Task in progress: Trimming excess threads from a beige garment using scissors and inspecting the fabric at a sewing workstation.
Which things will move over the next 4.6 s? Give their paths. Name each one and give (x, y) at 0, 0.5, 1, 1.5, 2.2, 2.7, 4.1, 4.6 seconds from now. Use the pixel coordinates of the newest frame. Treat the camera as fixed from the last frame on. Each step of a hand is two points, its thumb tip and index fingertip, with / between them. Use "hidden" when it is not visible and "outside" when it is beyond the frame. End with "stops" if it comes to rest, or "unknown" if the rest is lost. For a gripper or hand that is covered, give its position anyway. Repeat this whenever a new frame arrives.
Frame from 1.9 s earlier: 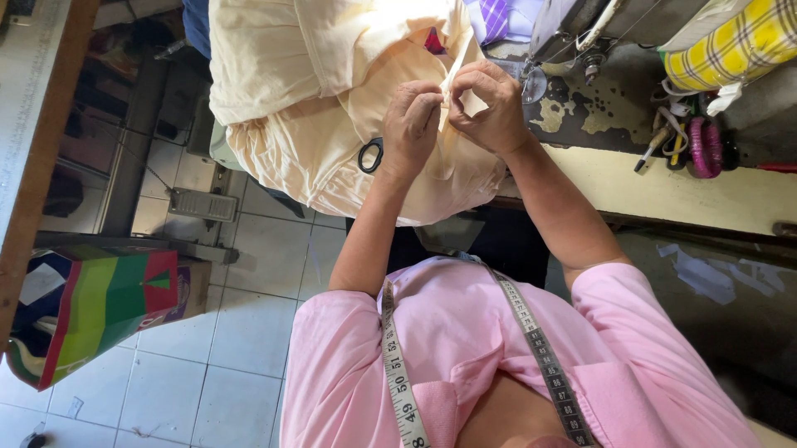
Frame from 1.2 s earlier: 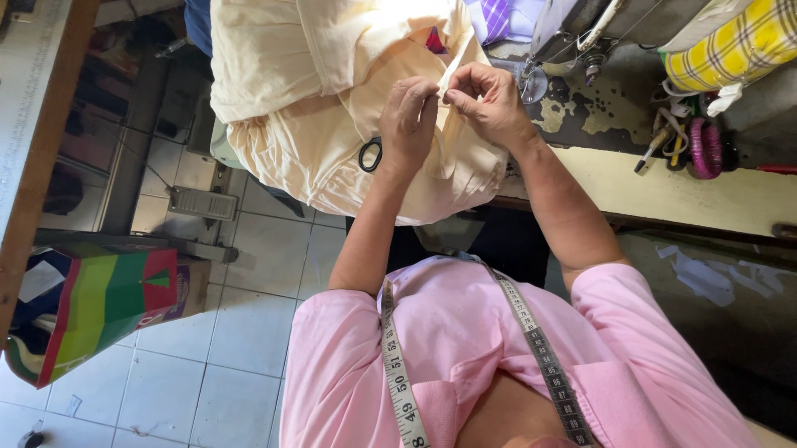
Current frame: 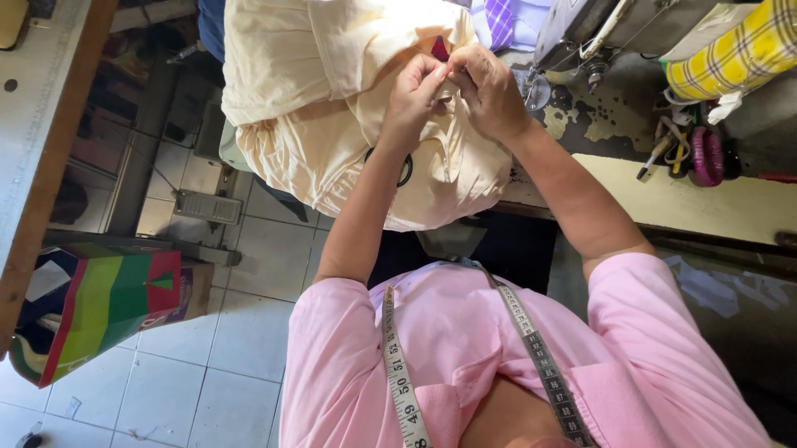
left hand: (446, 68)/(444, 81) (433, 48)/(437, 58) (438, 76)/(440, 66) (452, 97)/(459, 79) (423, 66)/(430, 69) (446, 86)/(454, 79) (437, 96)/(447, 97) (435, 96)/(446, 98)
right hand: (450, 67)/(451, 73) (453, 75)/(473, 56) (453, 72)/(464, 74) (456, 89)/(462, 86) (458, 97)/(461, 94) (454, 81)/(454, 79) (451, 89)/(457, 89) (467, 82)/(474, 86)

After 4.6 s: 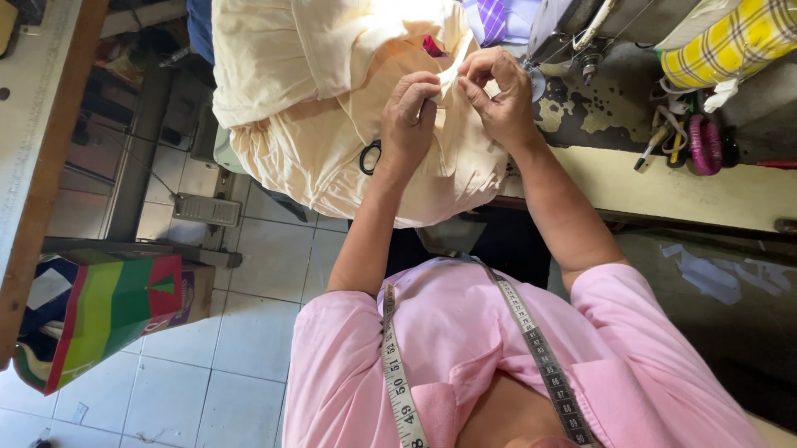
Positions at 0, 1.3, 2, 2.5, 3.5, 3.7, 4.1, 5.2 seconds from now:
black-handled scissors: (371, 154) (371, 154) (371, 154) (371, 154) (371, 154) (371, 154) (371, 154) (404, 142)
left hand: (429, 92)/(439, 94) (430, 102)/(433, 98) (429, 71)/(433, 62) (437, 82)/(444, 77) (433, 73)/(439, 71) (430, 73)/(439, 70) (431, 73)/(439, 73) (398, 163)/(385, 149)
right hand: (461, 77)/(468, 81) (447, 91)/(446, 97) (453, 58)/(458, 55) (452, 87)/(456, 92) (437, 65)/(441, 65) (448, 52)/(448, 65) (437, 63)/(442, 66) (446, 45)/(445, 54)

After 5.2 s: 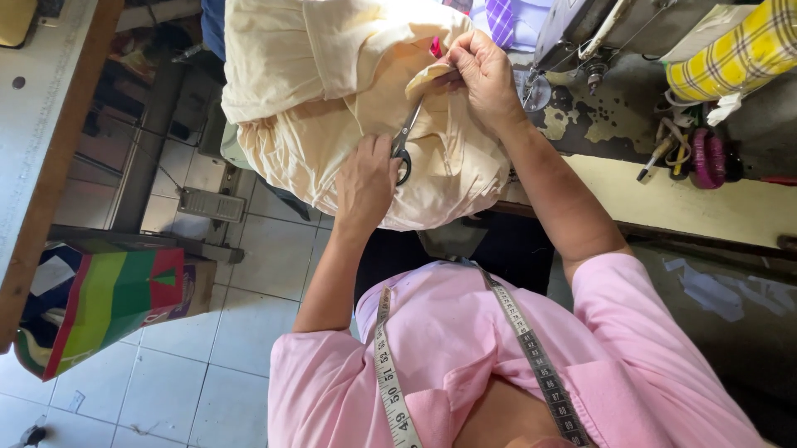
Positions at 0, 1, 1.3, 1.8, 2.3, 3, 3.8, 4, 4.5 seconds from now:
black-handled scissors: (402, 139) (425, 130) (430, 122) (435, 113) (440, 114) (436, 139) (592, 178) (589, 169) (589, 169)
left hand: (400, 164)/(388, 150) (439, 159)/(440, 137) (443, 147)/(448, 131) (446, 143)/(452, 123) (450, 145)/(453, 124) (444, 170)/(445, 140) (581, 170)/(594, 155) (528, 111)/(527, 117) (493, 112)/(488, 107)
right hand: (451, 49)/(450, 58) (452, 37)/(450, 48) (453, 37)/(450, 48) (451, 38)/(451, 50) (453, 39)/(451, 52) (464, 63)/(463, 72) (683, 175)/(695, 161) (623, 143)/(611, 128) (566, 117)/(584, 119)

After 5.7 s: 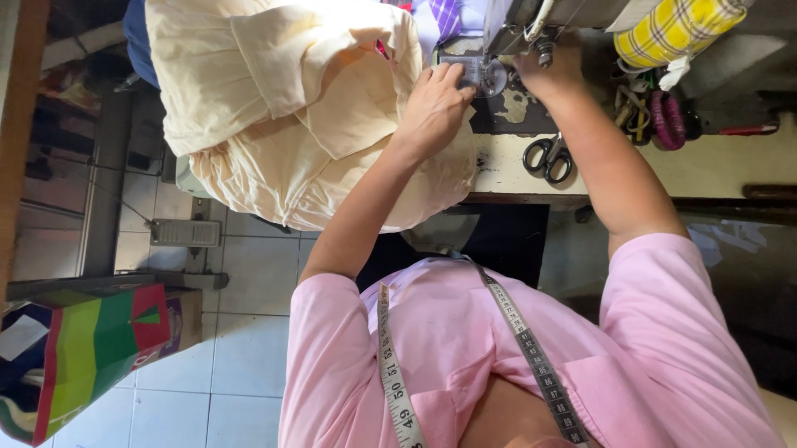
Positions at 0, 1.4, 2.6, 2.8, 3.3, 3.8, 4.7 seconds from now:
beige garment: (311, 112) (308, 127) (312, 135) stops
left hand: (469, 93)/(470, 91) (421, 97)/(416, 92) (395, 107)/(396, 84) (387, 103)/(389, 80) (381, 99)/(383, 96) (383, 104)/(387, 102) (387, 105)/(386, 101)
right hand: (520, 55)/(540, 42) (421, 92)/(429, 87) (398, 90)/(400, 88) (394, 83)/(390, 83) (388, 89)/(387, 91) (394, 97)/(390, 99) (392, 94)/(392, 93)

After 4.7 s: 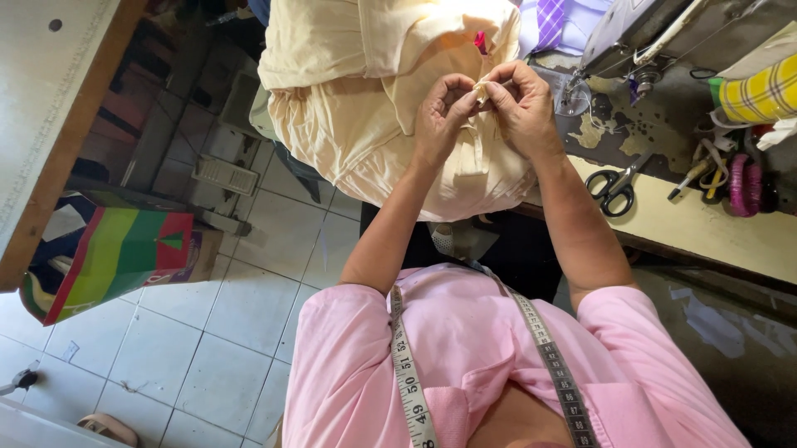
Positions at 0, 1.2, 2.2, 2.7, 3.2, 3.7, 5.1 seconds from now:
left hand: (475, 95)/(474, 92) (483, 98)/(482, 91) (480, 99)/(485, 102) (477, 97)/(481, 97) (481, 102)/(481, 106) stops
right hand: (483, 86)/(483, 85) (481, 85)/(489, 88) (490, 85)/(493, 90) (478, 84)/(485, 86) (486, 87)/(494, 88) (504, 85)/(503, 84) (494, 90)/(491, 89)

